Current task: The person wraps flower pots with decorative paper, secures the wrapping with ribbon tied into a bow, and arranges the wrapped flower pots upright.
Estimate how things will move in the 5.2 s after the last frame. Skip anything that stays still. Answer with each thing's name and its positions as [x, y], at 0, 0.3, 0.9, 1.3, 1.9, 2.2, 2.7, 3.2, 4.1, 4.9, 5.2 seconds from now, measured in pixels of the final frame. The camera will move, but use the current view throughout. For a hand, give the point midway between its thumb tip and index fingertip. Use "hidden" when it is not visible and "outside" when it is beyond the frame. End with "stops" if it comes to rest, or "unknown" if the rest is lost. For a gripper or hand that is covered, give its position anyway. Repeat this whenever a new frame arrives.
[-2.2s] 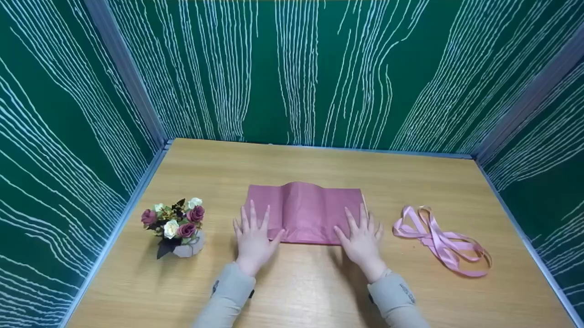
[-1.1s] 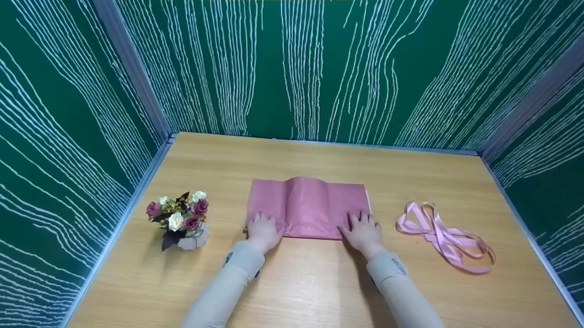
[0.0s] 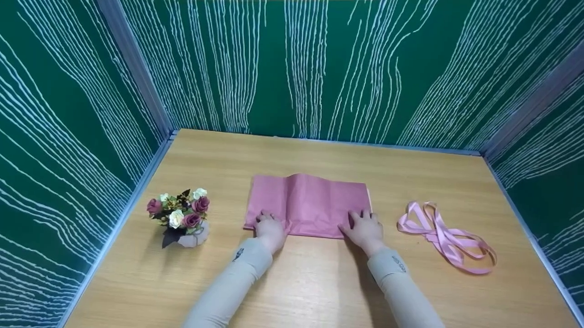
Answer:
pink wrapping paper: [309, 205] [309, 205] [308, 205] [308, 206] [308, 207] [308, 211] [310, 216] [309, 217] [309, 217] [316, 220] [320, 221]
left hand: [293, 217] [292, 215] [291, 214] [288, 213] [283, 211] [281, 211] [286, 211] [310, 231] [305, 228] [308, 229] [310, 232]
right hand: [357, 216] [357, 217] [356, 221] [355, 226] [351, 240] [344, 252] [344, 242] [334, 224] [331, 227] [336, 233] [339, 236]

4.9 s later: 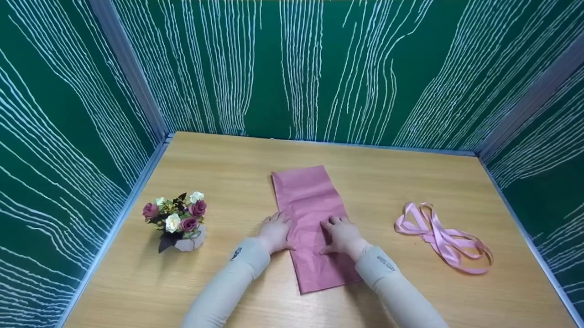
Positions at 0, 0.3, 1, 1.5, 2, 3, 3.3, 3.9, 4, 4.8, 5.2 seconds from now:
pink wrapping paper: [313, 222] [317, 223] [325, 225] [336, 227] [343, 230] stops
left hand: [306, 231] [307, 234] [307, 244] [320, 243] [326, 245] stops
right hand: [333, 235] [336, 238] [346, 233] [357, 235] [365, 237] [379, 217] [389, 215] [386, 219] stops

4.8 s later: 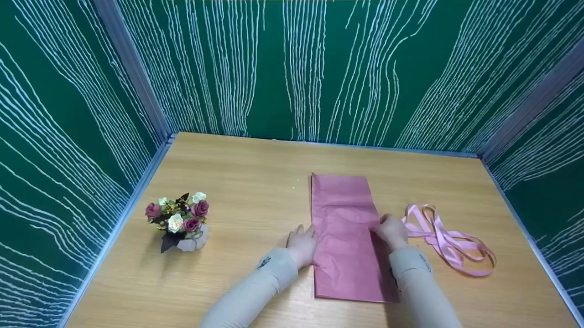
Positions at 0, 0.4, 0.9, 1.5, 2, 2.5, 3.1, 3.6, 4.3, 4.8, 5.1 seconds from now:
pink wrapping paper: [348, 231] [347, 230] [347, 230] [350, 231] [351, 231] [352, 231] [348, 231] [347, 233] [341, 234] [335, 231] [332, 232]
left hand: [329, 246] [330, 247] [330, 246] [330, 247] [331, 246] [341, 217] [356, 201] [355, 199] [344, 197] [327, 193] [307, 193]
right hand: [387, 225] [386, 224] [389, 220] [387, 212] [386, 205] [380, 200] [365, 195] [358, 193] [351, 204] [364, 231] [365, 232]

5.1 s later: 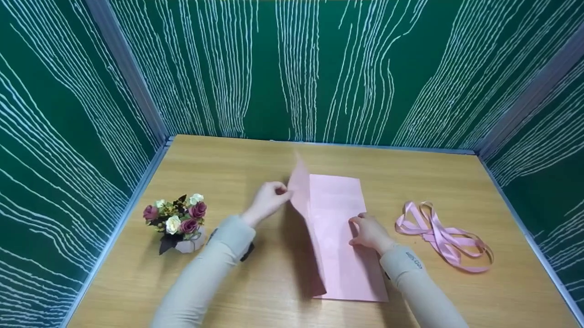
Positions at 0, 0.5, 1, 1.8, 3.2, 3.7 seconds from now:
pink wrapping paper: [328, 231] [312, 230] [308, 231] stops
left hand: [303, 192] [271, 199] [256, 211] [257, 220] [269, 218] [259, 240]

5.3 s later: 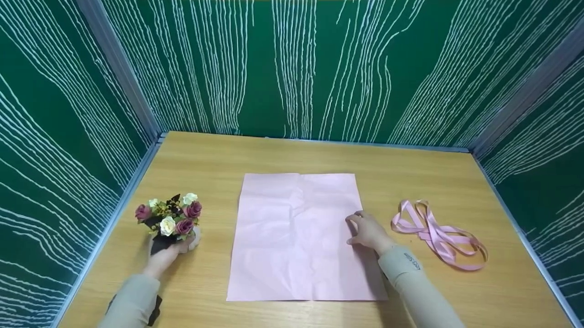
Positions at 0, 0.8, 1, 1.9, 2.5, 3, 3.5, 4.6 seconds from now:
small white pot of roses: hidden hidden [179, 217] [250, 197] [293, 201] [307, 206] stops

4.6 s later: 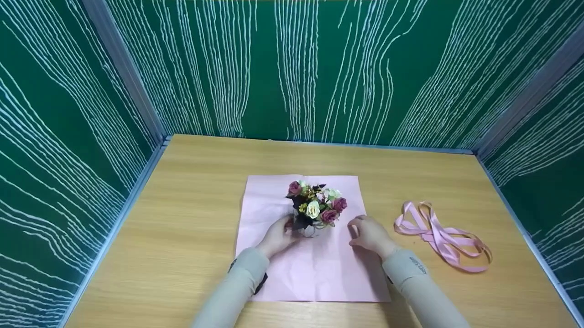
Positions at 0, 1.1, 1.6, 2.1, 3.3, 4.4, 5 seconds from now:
small white pot of roses: [314, 210] [315, 208] [315, 207] [315, 205] [330, 191] [353, 215] [356, 217]
left hand: [311, 224] [306, 223] [307, 223] [307, 224] [314, 207] [339, 208] [342, 212]
right hand: [361, 233] [317, 226] [313, 219] [314, 216] [321, 201] [358, 216] [362, 217]

